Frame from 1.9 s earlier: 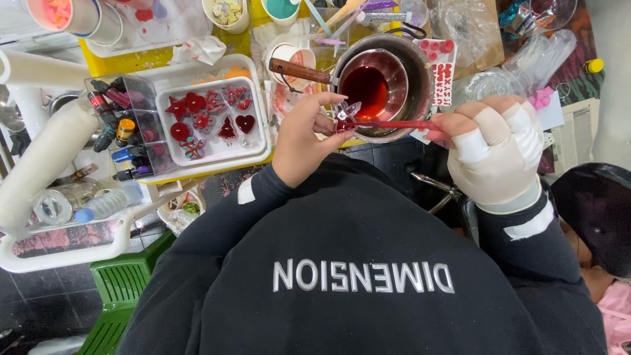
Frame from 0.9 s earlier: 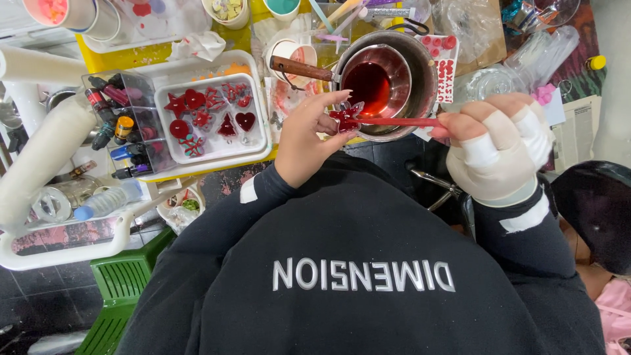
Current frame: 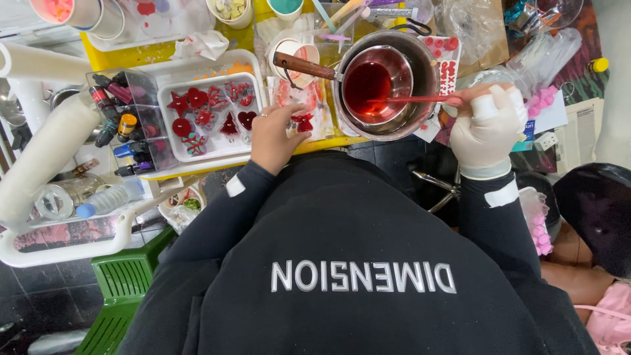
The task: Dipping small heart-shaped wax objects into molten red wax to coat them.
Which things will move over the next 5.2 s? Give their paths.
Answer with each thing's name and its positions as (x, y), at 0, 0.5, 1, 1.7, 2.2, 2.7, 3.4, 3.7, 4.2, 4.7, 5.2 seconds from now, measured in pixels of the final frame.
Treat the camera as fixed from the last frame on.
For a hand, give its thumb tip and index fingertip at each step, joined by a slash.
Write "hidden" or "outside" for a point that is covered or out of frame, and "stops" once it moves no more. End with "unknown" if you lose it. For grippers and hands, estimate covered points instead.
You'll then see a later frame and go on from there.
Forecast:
small clear angel-shaped mold with red wax: (304, 121) (307, 116) (307, 116) (307, 116) (307, 116) (307, 116) (307, 116) (307, 116) (304, 117) (327, 124) (358, 107)
red-stained plastic pipette: (426, 100) (422, 104) (423, 105) (416, 100) (404, 99) (399, 97) (423, 89) (424, 92) (423, 94) (443, 91) (454, 111)
left hand: (310, 136)/(305, 107) (310, 140)/(293, 96) (294, 53)/(270, 26) (297, 67)/(290, 55) (298, 70)/(291, 57) (300, 71)/(291, 58) (277, 79)/(255, 60) (308, 138)/(292, 105) (305, 132)/(295, 113) (325, 142)/(312, 119) (355, 126)/(341, 103)
right hand: (454, 97)/(456, 103) (460, 103)/(455, 108) (461, 102)/(456, 110) (442, 97)/(449, 101) (421, 99)/(431, 99) (424, 102)/(429, 93) (449, 101)/(455, 90) (455, 102)/(458, 92) (452, 99)/(456, 94) (477, 103)/(481, 94) (496, 118)/(500, 113)

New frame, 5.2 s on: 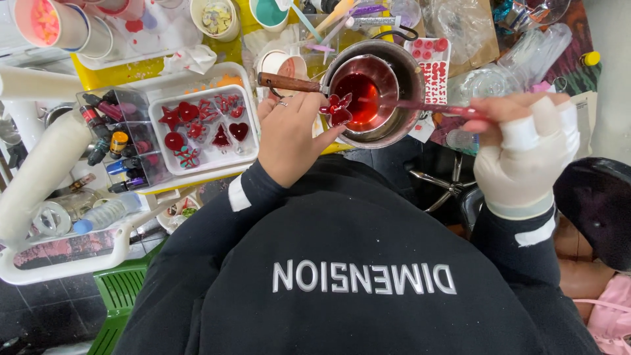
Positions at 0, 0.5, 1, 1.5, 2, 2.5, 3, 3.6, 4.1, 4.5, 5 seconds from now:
small clear angel-shaped mold with red wax: (338, 108) (337, 113) (335, 116) (334, 119) (335, 119) (331, 122) (314, 124) (292, 124) stops
red-stained plastic pipette: (436, 108) (398, 126) (395, 127) (393, 123) (393, 124) (393, 126) (428, 102) (406, 99) (401, 102) stops
left hand: (341, 127)/(325, 105) (341, 131)/(323, 109) (339, 136)/(321, 113) (340, 136)/(320, 116) (342, 137)/(321, 116) (338, 138)/(319, 116) (321, 140)/(304, 119) (296, 139)/(285, 121) (297, 137)/(282, 111) (278, 92)/(239, 60) (282, 79)/(273, 66)
right hand: (478, 113)/(480, 108) (425, 127)/(435, 121) (422, 125)/(433, 121) (416, 120)/(428, 120) (416, 119)/(430, 125) (420, 124)/(433, 124) (471, 87)/(481, 97) (447, 93)/(450, 101) (444, 96)/(451, 108) (441, 95)/(449, 105) (433, 99)/(436, 108)

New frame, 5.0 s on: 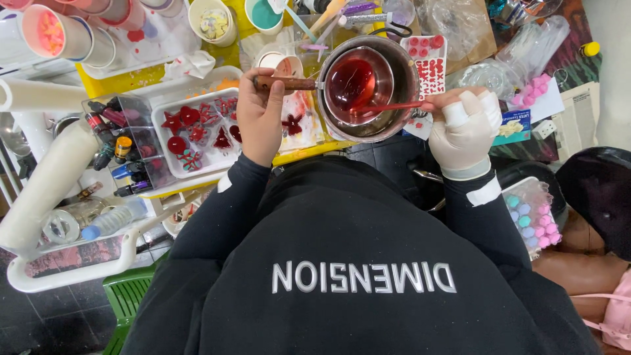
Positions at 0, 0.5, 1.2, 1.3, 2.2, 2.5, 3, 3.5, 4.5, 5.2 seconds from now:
small clear angel-shaped mold with red wax: (292, 124) (292, 124) (292, 124) (292, 124) (292, 124) (292, 124) (292, 124) (289, 124) (311, 128) (332, 117)
red-stained plastic pipette: (396, 106) (393, 102) (385, 102) (385, 102) (377, 104) (382, 99) (384, 96) (387, 99) (403, 96) (419, 95)
left hand: (280, 83)/(270, 71) (279, 91)/(271, 78) (280, 92)/(271, 79) (279, 93)/(271, 79) (280, 90)/(269, 76) (282, 86)/(270, 65) (296, 139)/(275, 111) (296, 135)/(284, 111) (320, 142)/(308, 110) (341, 138)/(330, 99)
right hand: (429, 100)/(431, 108) (424, 94)/(429, 97) (407, 103)/(406, 96) (404, 103)/(405, 97) (394, 114)/(398, 103) (406, 106)/(416, 101) (424, 111)/(422, 94) (419, 107)/(425, 99) (439, 102)/(443, 96) (462, 101)/(463, 97)

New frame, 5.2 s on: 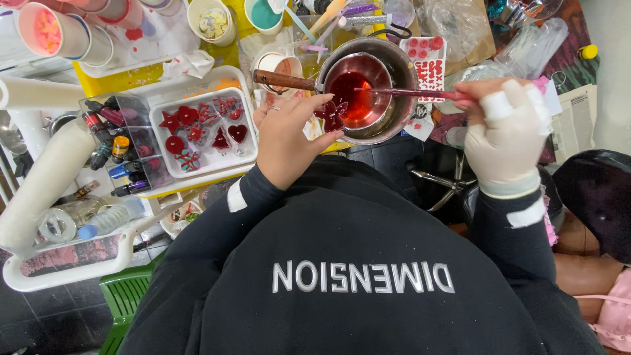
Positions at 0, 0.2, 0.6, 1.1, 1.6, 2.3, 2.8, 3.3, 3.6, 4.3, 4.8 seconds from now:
small clear angel-shaped mold with red wax: (331, 113) (336, 113) (335, 116) (334, 117) (335, 119) (336, 119) (335, 119) (334, 119) (320, 122) (296, 124) (305, 128)
red-stained plastic pipette: (418, 93) (422, 111) (398, 117) (394, 119) (395, 121) (395, 123) (395, 123) (388, 128) (430, 103) (403, 97) (401, 96)
left hand: (340, 136)/(329, 96) (344, 133)/(332, 94) (343, 136)/(332, 97) (343, 137)/(331, 100) (344, 137)/(333, 101) (345, 139)/(333, 101) (345, 139)/(333, 102) (344, 140)/(332, 104) (331, 139)/(318, 106) (302, 140)/(294, 113) (310, 144)/(305, 117)
right hand: (461, 99)/(463, 94) (475, 119)/(459, 106) (438, 112)/(437, 104) (430, 120)/(434, 110) (429, 120)/(433, 116) (427, 121)/(436, 121) (431, 121)/(442, 125) (425, 122)/(438, 128) (477, 105)/(474, 113) (444, 94)/(446, 101) (444, 93)/(449, 104)

